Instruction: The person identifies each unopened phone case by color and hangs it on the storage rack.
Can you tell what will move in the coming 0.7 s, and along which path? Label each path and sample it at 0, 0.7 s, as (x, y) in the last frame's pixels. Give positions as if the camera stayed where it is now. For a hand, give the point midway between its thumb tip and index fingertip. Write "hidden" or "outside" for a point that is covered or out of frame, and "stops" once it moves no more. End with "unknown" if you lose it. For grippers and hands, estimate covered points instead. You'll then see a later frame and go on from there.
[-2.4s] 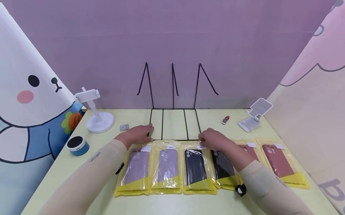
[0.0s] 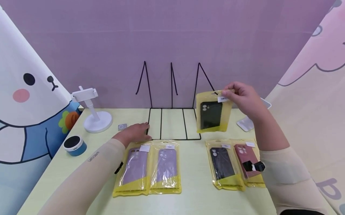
black phone case in yellow pouch: (212, 112) (204, 106)
right hand: (221, 93) (217, 87)

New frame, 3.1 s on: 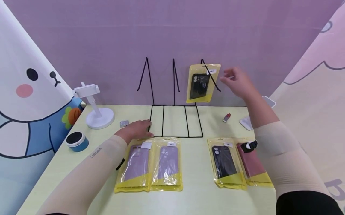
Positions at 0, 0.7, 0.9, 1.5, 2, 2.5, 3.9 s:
black phone case in yellow pouch: (225, 162) (225, 162) (225, 162) (225, 162) (225, 158) (222, 147) (215, 111)
right hand: (221, 74) (222, 126) (222, 134) (222, 142) (223, 134) (224, 123) (224, 93)

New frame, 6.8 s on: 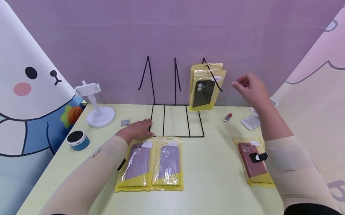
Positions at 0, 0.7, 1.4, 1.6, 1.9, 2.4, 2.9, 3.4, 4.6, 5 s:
red phone case in yellow pouch: (253, 161) (253, 161) (253, 161) (252, 161) (251, 162) (245, 163) (241, 162) (234, 154) (202, 129) (189, 124)
right hand: (234, 83) (246, 122) (247, 142) (246, 144) (245, 144) (244, 146) (244, 145) (239, 134) (211, 118) (198, 109)

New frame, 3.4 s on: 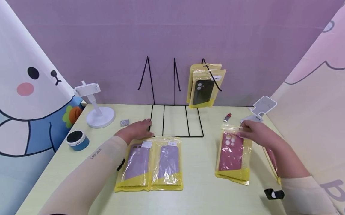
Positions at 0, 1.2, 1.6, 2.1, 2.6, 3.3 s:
red phone case in yellow pouch: (233, 153) (201, 129) (188, 123) (177, 112) (176, 106) (176, 97)
right hand: (238, 134) (210, 118) (197, 109) (189, 95) (184, 89) (184, 79)

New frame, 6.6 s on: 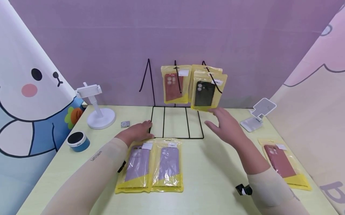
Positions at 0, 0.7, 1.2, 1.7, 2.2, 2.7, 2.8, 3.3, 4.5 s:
red phone case in yellow pouch: (281, 163) (281, 163) (281, 163) (276, 167) (271, 170) (263, 167) (261, 166) (249, 161) (191, 125)
right hand: (207, 116) (237, 129) (268, 133) unknown

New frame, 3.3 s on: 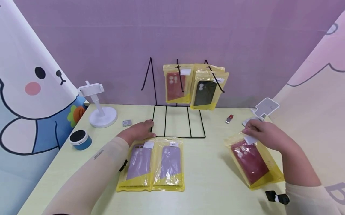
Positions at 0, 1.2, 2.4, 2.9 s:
red phone case in yellow pouch: (252, 161) (193, 123) (177, 106) hidden
right hand: (244, 133) (205, 110) (188, 89) unknown

